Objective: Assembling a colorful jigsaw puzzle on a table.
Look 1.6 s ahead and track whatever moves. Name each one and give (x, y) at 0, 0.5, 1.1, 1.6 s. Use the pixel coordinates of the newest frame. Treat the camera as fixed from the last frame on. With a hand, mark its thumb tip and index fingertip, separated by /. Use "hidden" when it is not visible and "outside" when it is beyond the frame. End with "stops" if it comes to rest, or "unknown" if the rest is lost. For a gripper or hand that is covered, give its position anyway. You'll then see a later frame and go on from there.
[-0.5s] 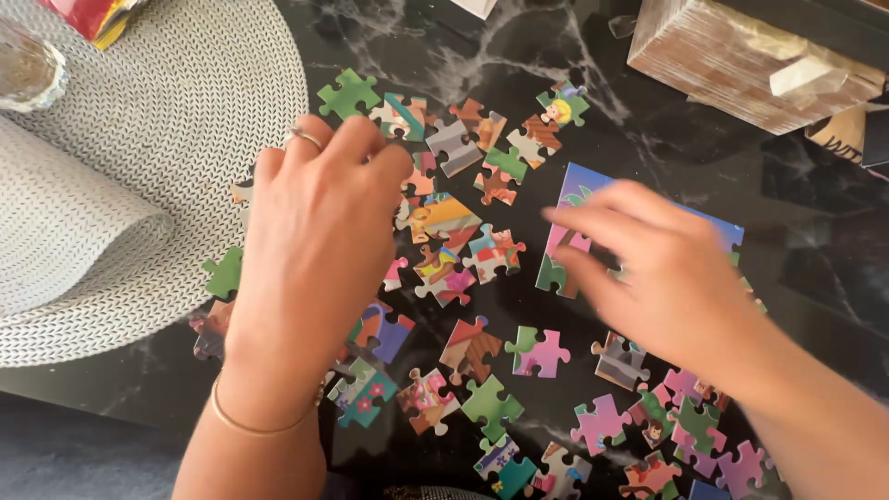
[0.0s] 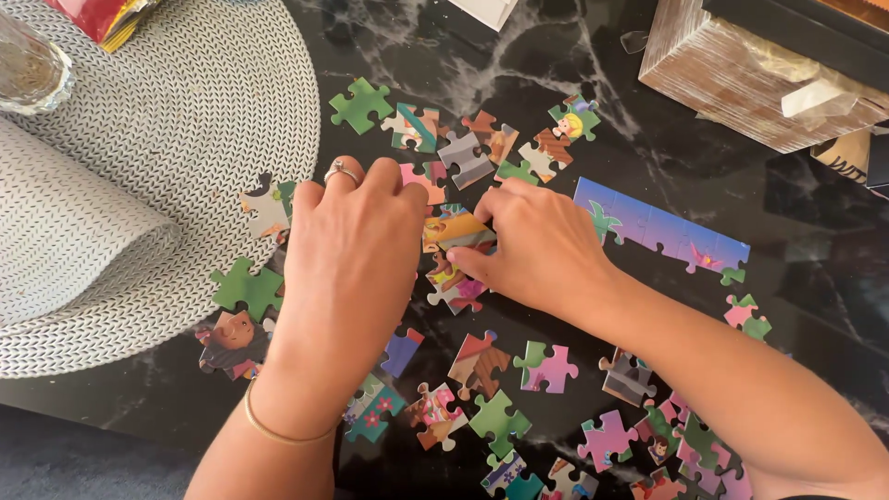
gray jigsaw piece: (465, 160) (470, 165) (726, 339) (706, 352)
yellow-orange jigsaw piece: (456, 229) (489, 257) (476, 257) (476, 257)
left hand: (389, 229)/(401, 218) (461, 198)/(433, 163) (672, 339)/(673, 319) (626, 363)/(673, 350)
right hand: (458, 258)/(489, 222) (497, 263)/(530, 265) (705, 350)/(720, 335) (698, 340)/(703, 340)

